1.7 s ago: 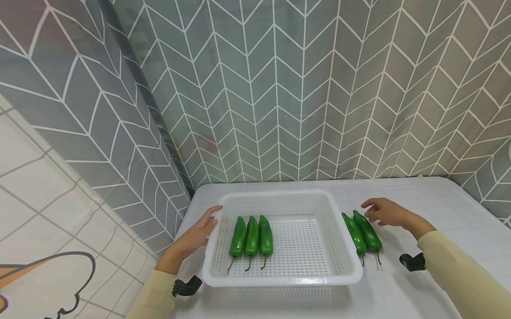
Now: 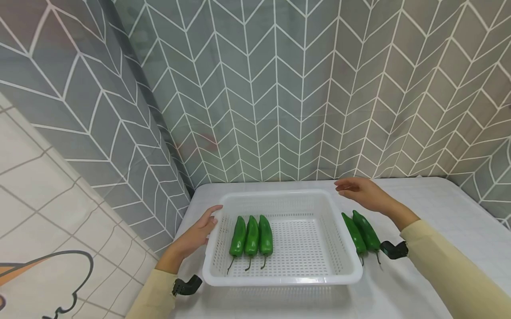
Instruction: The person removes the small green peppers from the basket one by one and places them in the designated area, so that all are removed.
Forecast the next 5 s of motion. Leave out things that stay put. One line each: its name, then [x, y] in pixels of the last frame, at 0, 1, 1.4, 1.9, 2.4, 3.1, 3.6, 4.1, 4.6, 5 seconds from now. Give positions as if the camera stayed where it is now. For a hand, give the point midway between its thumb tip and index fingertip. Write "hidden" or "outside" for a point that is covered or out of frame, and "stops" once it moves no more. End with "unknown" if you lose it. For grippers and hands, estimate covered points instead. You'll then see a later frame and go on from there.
right hand: [338, 190] [315, 188] [308, 188] [297, 187] [286, 194] [275, 205] [269, 215] [267, 222] [264, 224] [264, 224]

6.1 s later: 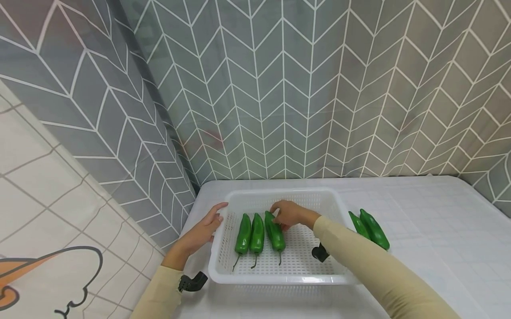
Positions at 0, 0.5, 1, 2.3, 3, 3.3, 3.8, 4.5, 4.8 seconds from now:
green pepper: [275, 232] [281, 226] [286, 222] [305, 206] [318, 202] [323, 202] [336, 201] [357, 203] [366, 206]
right hand: [270, 220] [276, 214] [282, 208] [303, 191] [315, 187] [323, 186] [336, 184] [357, 187] [366, 191]

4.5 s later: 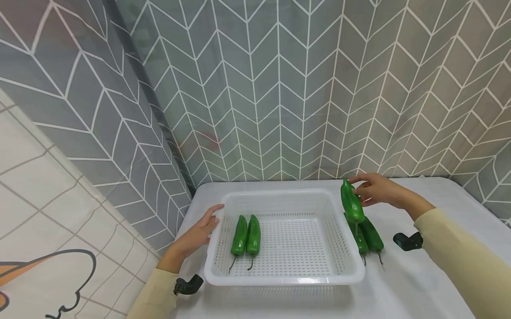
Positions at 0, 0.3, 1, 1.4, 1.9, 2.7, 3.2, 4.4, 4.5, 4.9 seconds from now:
green pepper: [351, 204] [360, 207] [375, 216] [380, 220] [383, 224] [384, 231] stops
right hand: [351, 188] [360, 192] [376, 202] [380, 204] [383, 209] [382, 217] [382, 218] [375, 208] [373, 207] [367, 202]

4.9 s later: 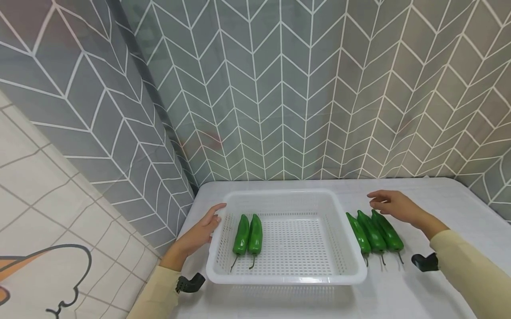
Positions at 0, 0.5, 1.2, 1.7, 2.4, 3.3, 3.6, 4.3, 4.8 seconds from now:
right hand: [370, 203] [363, 198] [355, 193] [346, 189] [332, 184] [305, 182] [295, 185] [285, 193] [275, 199]

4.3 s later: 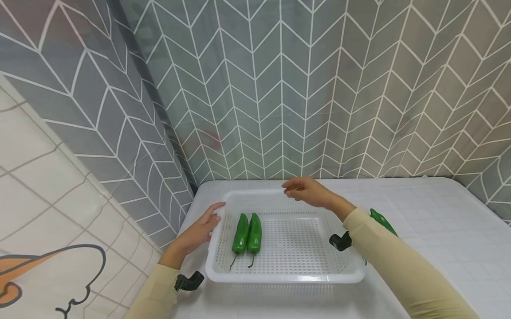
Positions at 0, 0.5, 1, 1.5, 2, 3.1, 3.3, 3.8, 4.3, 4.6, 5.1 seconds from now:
green pepper: [255, 234] [255, 234] [255, 234] [255, 234] [255, 234] [256, 234] [255, 234] [256, 234] [258, 232] [261, 229] [267, 225]
right hand: [284, 192] [275, 198] [267, 206] [262, 213] [261, 218] [257, 224] [256, 225] [254, 225] [255, 222] [258, 218] [264, 214]

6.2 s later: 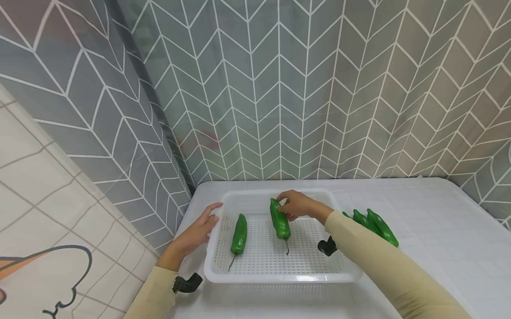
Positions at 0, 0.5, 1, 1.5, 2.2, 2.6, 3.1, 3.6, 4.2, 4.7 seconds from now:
green pepper: [280, 221] [286, 216] [291, 216] [295, 210] [307, 202] [312, 200] [318, 201] [323, 202] [331, 201] [337, 200]
right hand: [276, 208] [283, 203] [287, 202] [292, 197] [305, 188] [310, 187] [316, 187] [321, 186] [329, 186] [336, 186]

